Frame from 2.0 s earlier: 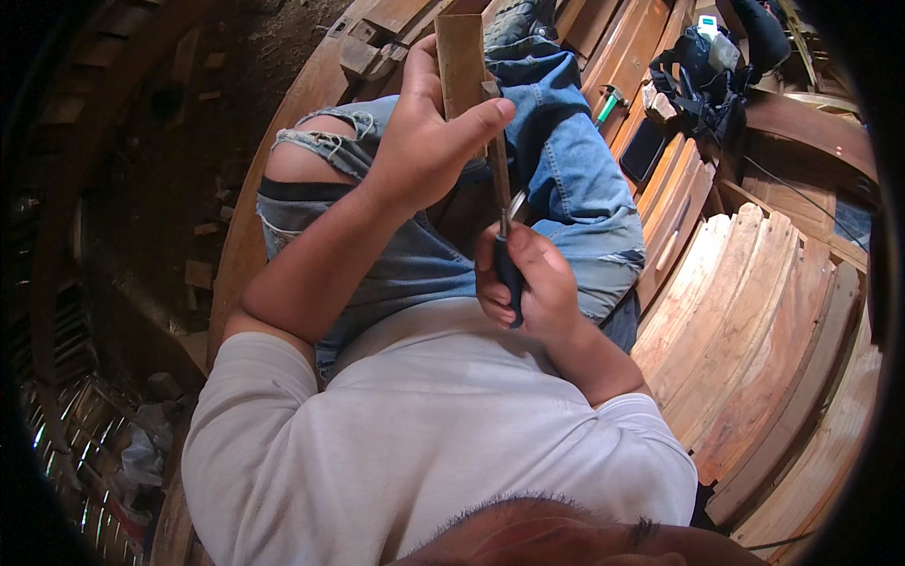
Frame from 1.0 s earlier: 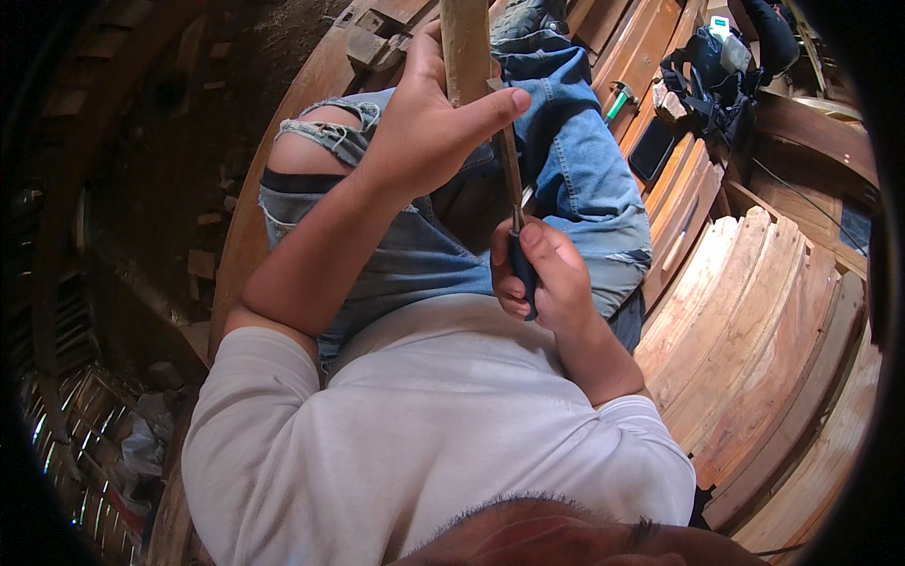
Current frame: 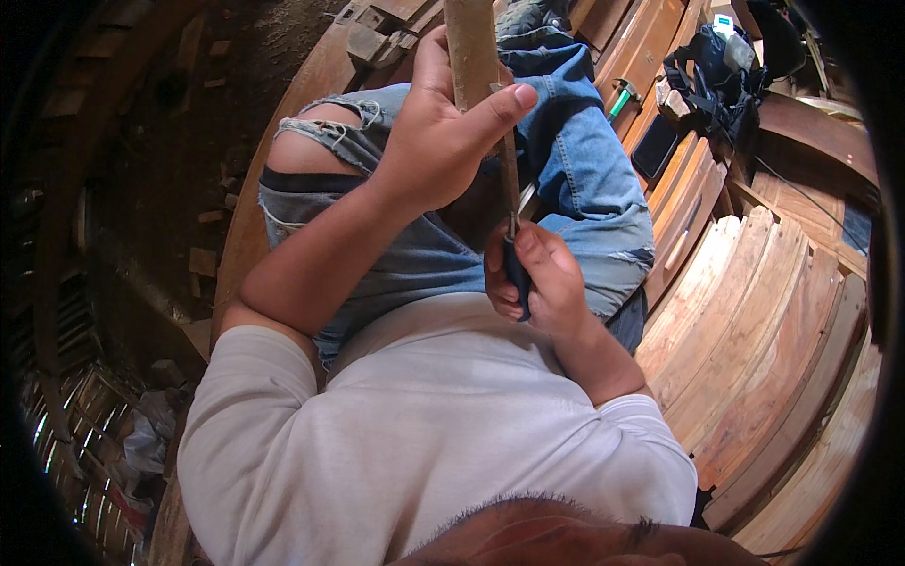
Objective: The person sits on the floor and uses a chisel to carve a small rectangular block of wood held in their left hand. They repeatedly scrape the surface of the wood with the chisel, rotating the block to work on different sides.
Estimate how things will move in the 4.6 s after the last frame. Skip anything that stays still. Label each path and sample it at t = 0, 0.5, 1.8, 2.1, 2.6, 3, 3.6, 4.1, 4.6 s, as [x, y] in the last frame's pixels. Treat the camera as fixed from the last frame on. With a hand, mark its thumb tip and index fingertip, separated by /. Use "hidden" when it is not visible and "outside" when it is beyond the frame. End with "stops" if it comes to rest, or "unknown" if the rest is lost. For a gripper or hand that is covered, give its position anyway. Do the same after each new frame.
small rectangular wooden block: [474, 61] [486, 82] [480, 64] [475, 61] [476, 62] [489, 73] stops
left hand: [532, 101]/[488, 44] [529, 91]/[505, 63] [541, 113]/[496, 40] [546, 124]/[497, 38] [540, 119]/[505, 47] [540, 118]/[510, 58] [539, 107]/[501, 41] [532, 92]/[501, 53] [524, 86]/[504, 58]
right hand: [533, 225]/[497, 264] [536, 220]/[501, 258] [534, 229]/[496, 263] [535, 237]/[496, 268] [534, 235]/[499, 270] [534, 233]/[498, 267] [536, 232]/[496, 264] [531, 228]/[491, 258] [532, 218]/[490, 247]

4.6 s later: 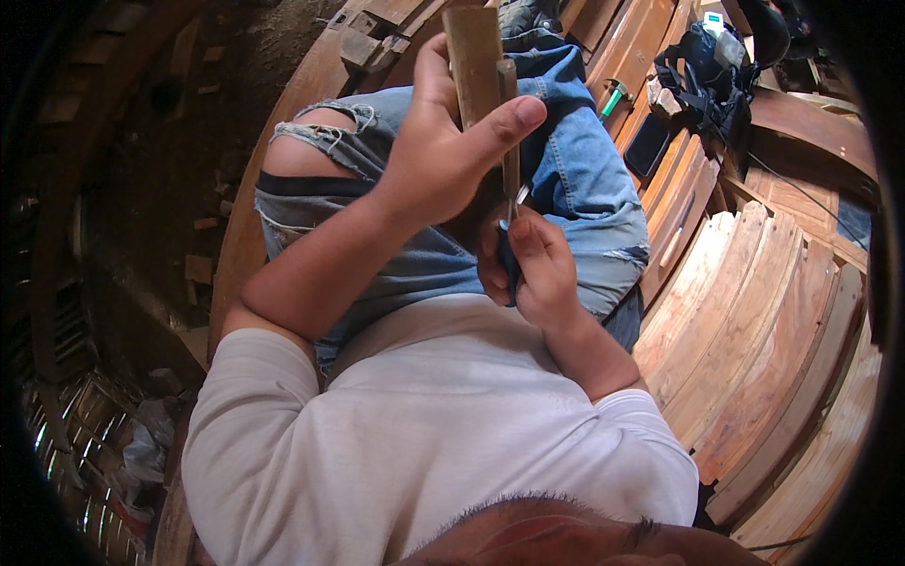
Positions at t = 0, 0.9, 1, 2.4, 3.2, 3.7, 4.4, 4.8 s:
small rectangular wooden block: [477, 79] [479, 58] [481, 59] [483, 71] [485, 69] [487, 67] [489, 70] [490, 79]
chisel with blue handle: [511, 184] [507, 202] [507, 202] [506, 202] [509, 206] [512, 198] [508, 208] [509, 206]
left hand: [517, 87]/[497, 60] [541, 116]/[497, 34] [541, 118]/[494, 34] [522, 97]/[511, 74] [533, 110]/[517, 81] [530, 102]/[513, 80] [527, 112]/[522, 81] [526, 106]/[522, 87]
right hand: [527, 217]/[486, 247] [527, 224]/[492, 262] stops

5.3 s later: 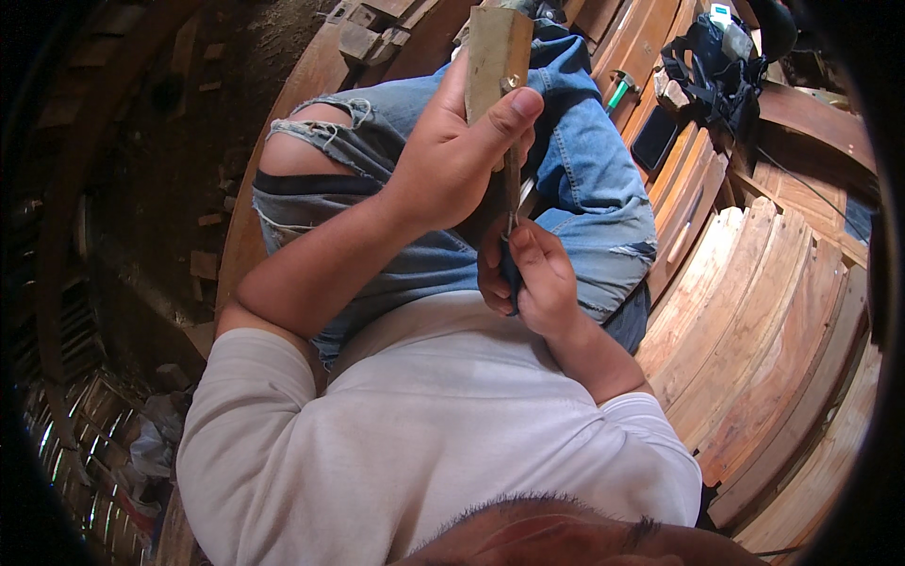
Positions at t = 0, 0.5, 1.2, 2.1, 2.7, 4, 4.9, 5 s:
small rectangular wooden block: [495, 78] [513, 104] [481, 56] [497, 82] [522, 103] [519, 103] [500, 96] [505, 100]
chisel with blue handle: [512, 198] [529, 190] [504, 196] [522, 186] [534, 195] [529, 201] [512, 208] [516, 199]
left hand: [525, 97]/[527, 90] [554, 132]/[540, 91] [513, 90]/[519, 69] [536, 110]/[524, 76] [540, 135]/[530, 84] [555, 149]/[511, 65] [540, 137]/[520, 84] [544, 130]/[525, 86]
right hand: [528, 225]/[490, 258] [548, 205]/[505, 243] [525, 220]/[486, 257] [537, 212]/[499, 249] [546, 209]/[500, 200] [533, 218]/[499, 200] [529, 221]/[490, 200] [525, 225]/[486, 203]

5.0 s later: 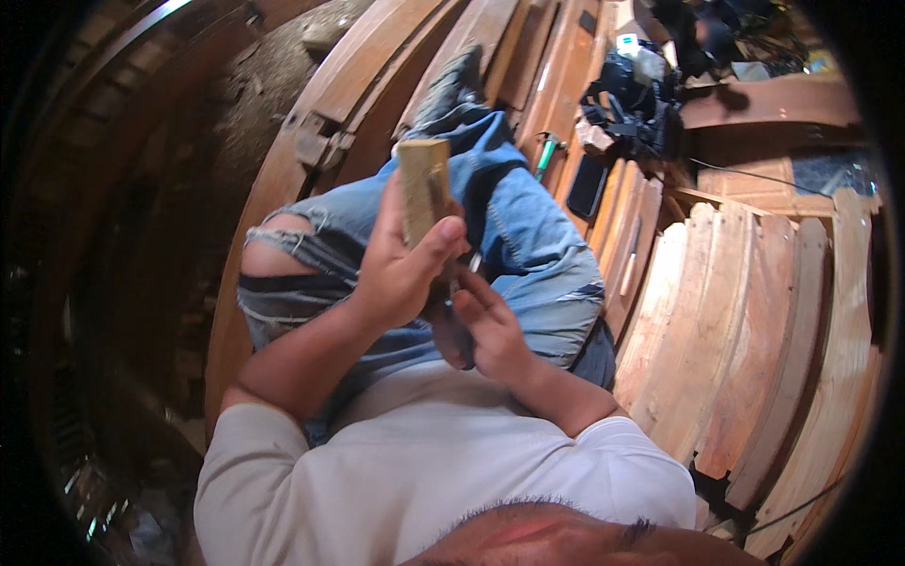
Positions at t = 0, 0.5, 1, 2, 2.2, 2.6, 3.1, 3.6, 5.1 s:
small rectangular wooden block: [424, 198] [428, 200] [433, 216] [410, 182] [426, 189] [414, 179] [408, 168] [397, 158] [396, 161]
chisel with blue handle: [451, 275] [453, 281] [448, 291] [510, 223] [545, 187] [486, 224] [461, 269] [461, 284] [462, 281]
left hand: [454, 216]/[441, 181] [458, 221]/[450, 183] [455, 253]/[449, 208] [380, 157]/[440, 161] [403, 162]/[465, 166] [384, 153]/[435, 158] [427, 178]/[421, 146] [443, 186]/[386, 119] [437, 196]/[359, 112]
right hand: [461, 294]/[429, 282] [470, 291]/[432, 270] [460, 292]/[435, 253] [513, 244]/[482, 253] [528, 198]/[522, 193] [497, 235]/[470, 247] [471, 286]/[446, 302] [481, 300]/[452, 322] [477, 295]/[454, 320]

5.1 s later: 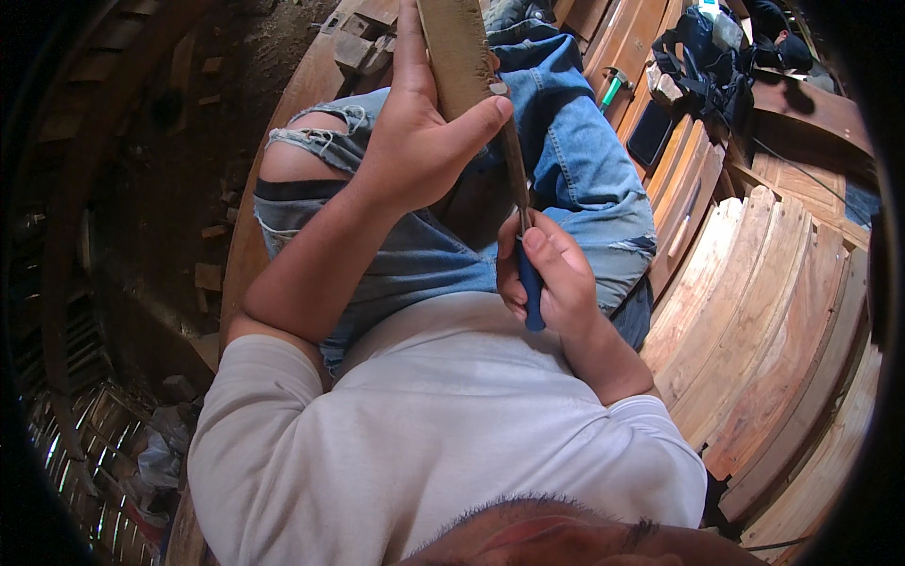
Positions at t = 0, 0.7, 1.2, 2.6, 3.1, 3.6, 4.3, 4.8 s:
small rectangular wooden block: [458, 57] [480, 73] [467, 62] [462, 64] [479, 75] [468, 67] [472, 71] [493, 84]
left hand: [507, 101]/[415, 1] [519, 97]/[451, 17] [517, 104]/[429, 5] [507, 73]/outside [524, 119]/[433, 8] [523, 116]/[427, 8] [524, 116]/[433, 7] [522, 119]/[449, 17]
right hand: [538, 227]/[505, 251] [532, 226]/[500, 247] [526, 235]/[495, 251] [517, 236]/[491, 252] [524, 231]/[497, 248] [523, 240]/[498, 256] [525, 237]/[499, 253] [530, 236]/[499, 255]

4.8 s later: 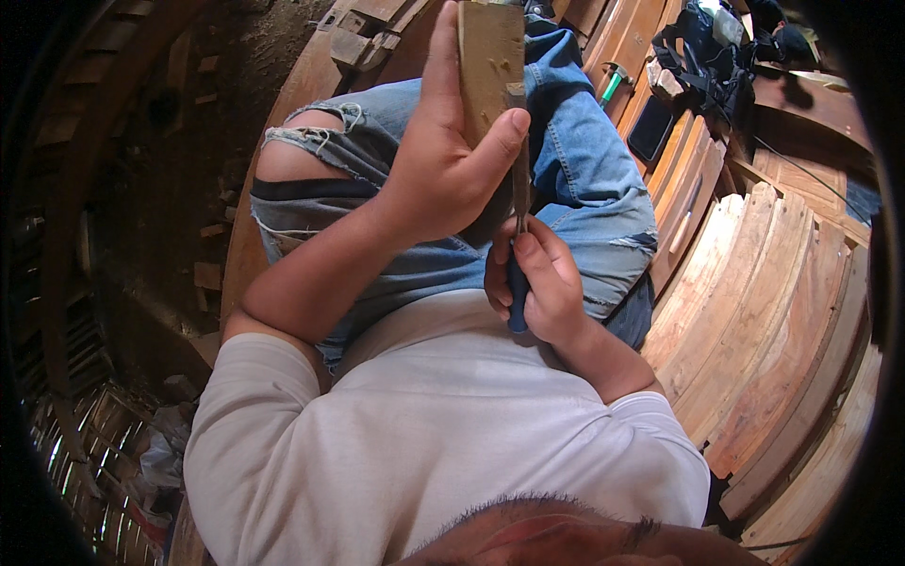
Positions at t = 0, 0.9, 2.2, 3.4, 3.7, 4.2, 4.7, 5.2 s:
small rectangular wooden block: [491, 79] [473, 55] [509, 117] [461, 71] stops
left hand: [521, 115]/[445, 11] [507, 95]/outside [532, 130]/[489, 43] [493, 107]/[426, 1] [496, 107]/[428, 2] [504, 108]/[428, 2] stops

